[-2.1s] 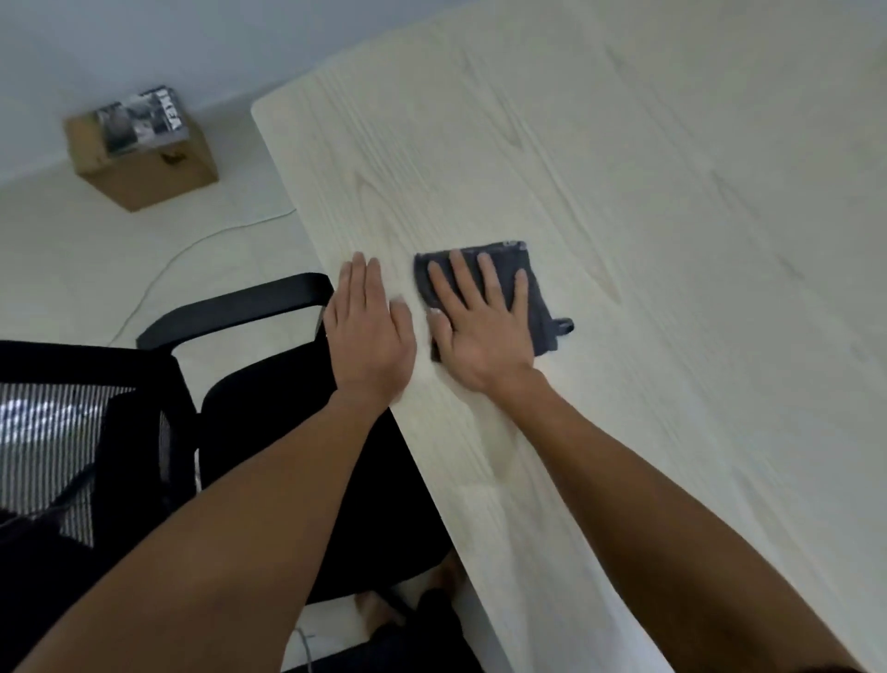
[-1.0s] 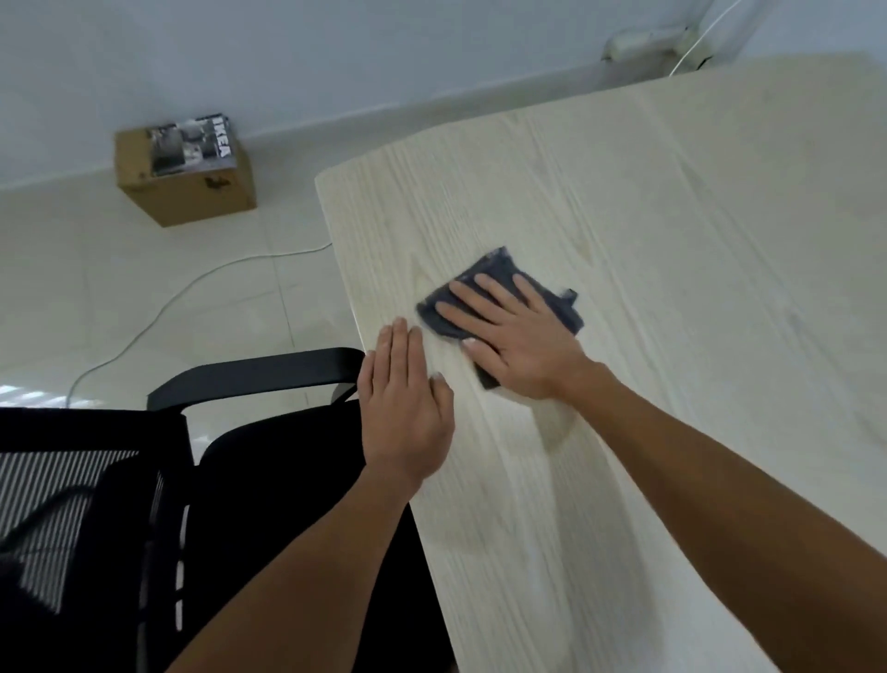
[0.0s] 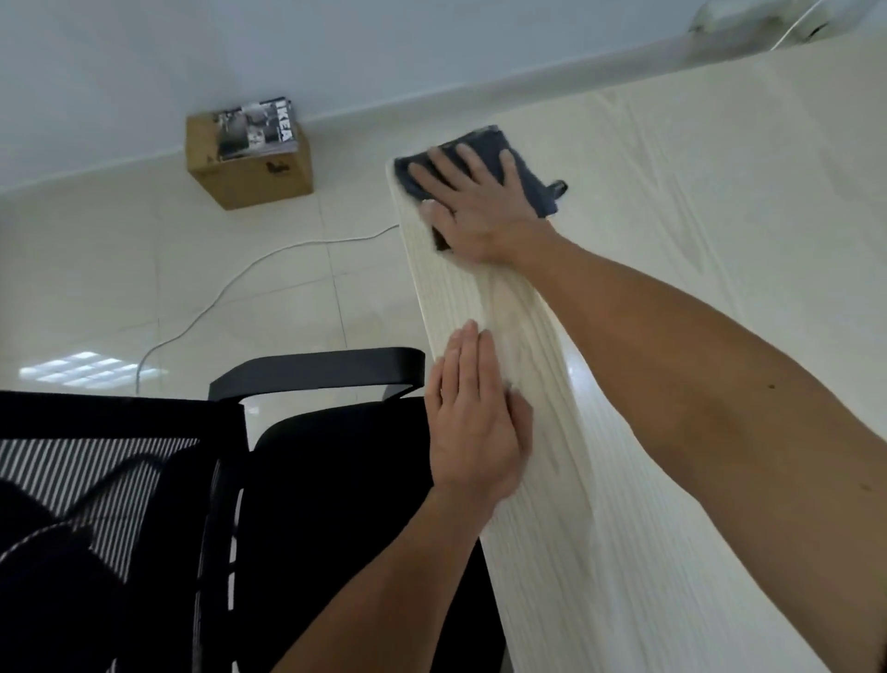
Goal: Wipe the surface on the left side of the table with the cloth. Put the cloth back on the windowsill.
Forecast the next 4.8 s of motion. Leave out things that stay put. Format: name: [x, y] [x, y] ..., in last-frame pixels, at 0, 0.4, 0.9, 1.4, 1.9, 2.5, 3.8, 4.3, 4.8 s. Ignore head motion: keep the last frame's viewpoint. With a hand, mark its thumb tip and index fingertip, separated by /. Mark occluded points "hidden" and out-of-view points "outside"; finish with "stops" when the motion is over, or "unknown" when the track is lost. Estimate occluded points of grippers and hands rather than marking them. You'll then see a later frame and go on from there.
folded gray cloth: [475, 183] [509, 391] outside outside hidden outside hidden hidden hidden
left hand: [507, 386]/[476, 331] [481, 446]/[462, 386] outside outside unknown
right hand: [431, 198]/[419, 165] [471, 439]/[450, 374] outside outside unknown

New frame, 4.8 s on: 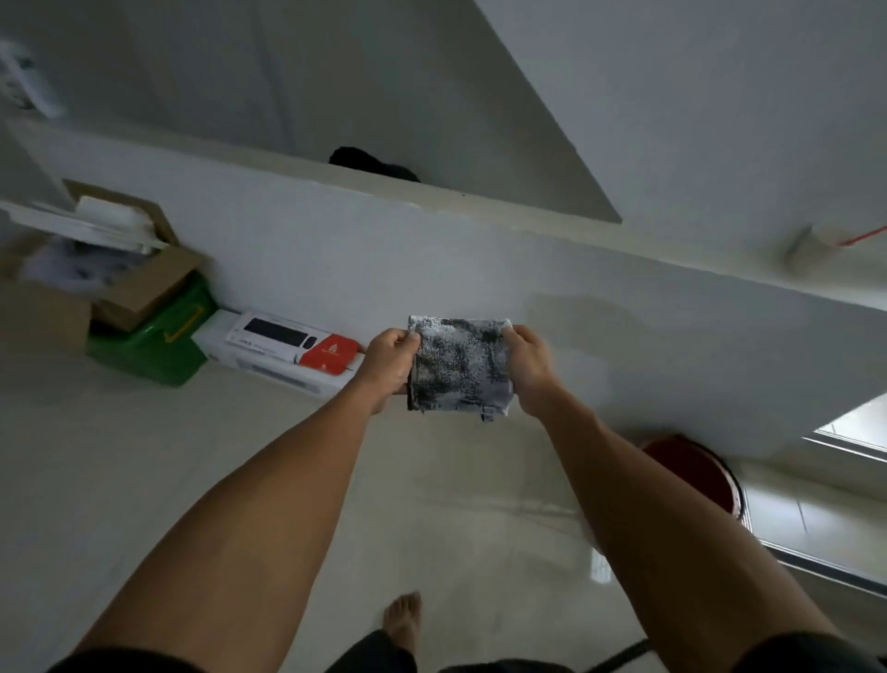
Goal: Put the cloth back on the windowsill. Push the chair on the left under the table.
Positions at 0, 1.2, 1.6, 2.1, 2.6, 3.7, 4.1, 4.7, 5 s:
folded gray cloth: [459, 366] [534, 224] [537, 217] [539, 219] [542, 211] hidden hidden hidden hidden
left hand: [417, 334]/[418, 342] [508, 200]/[508, 208] [516, 199]/[515, 208] [508, 200]/[506, 205] [469, 201]/[469, 205] outside outside unknown
right hand: [505, 333]/[493, 342] [569, 211]/[565, 220] [572, 207]/[567, 216] [578, 207]/[579, 208] [521, 207]/[515, 209] [5, 561]/outside outside unknown

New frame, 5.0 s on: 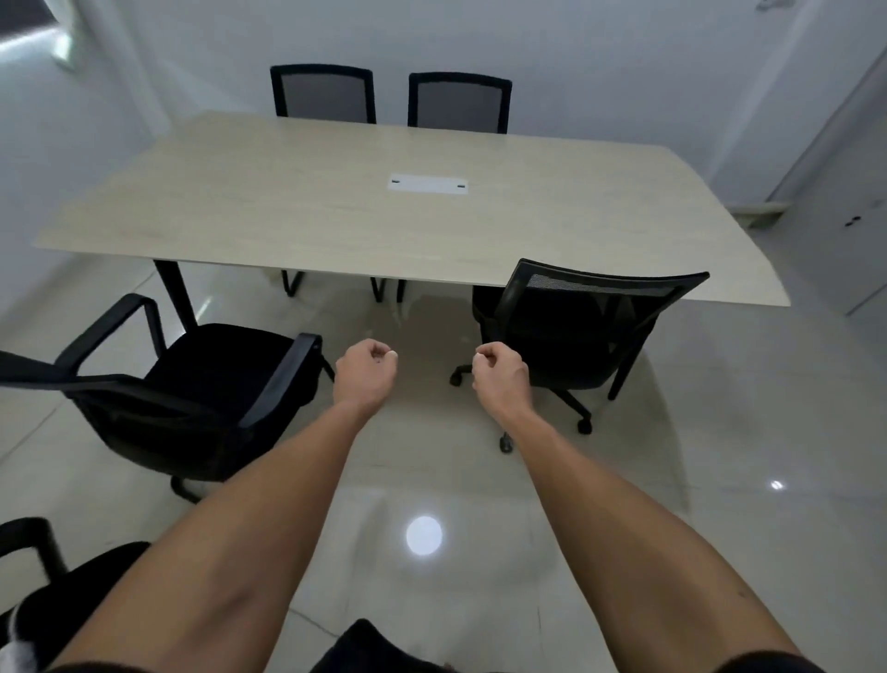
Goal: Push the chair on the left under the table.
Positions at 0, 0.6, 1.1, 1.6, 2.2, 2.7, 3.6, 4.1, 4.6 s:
black mesh chair with sled base: [187, 400] [187, 400] [187, 400] [187, 400] [170, 328] [164, 358] [223, 304] [233, 277] [208, 271]
left hand: [391, 356]/[393, 359] [352, 275]/[354, 280] [282, 255]/[285, 259] [210, 287]/[215, 287] [71, 333]/[38, 342] [41, 380]/[59, 376] [150, 291]/[133, 301] [183, 265]/[164, 276] [133, 248]/[116, 249]
right hand: [480, 359]/[471, 356] [426, 279]/[419, 277] [353, 243]/[351, 246] [283, 262]/[279, 268] [284, 348]/[288, 355] [287, 364]/[292, 373] [333, 314]/[336, 321] [329, 299]/[330, 297] [282, 248]/[267, 249]

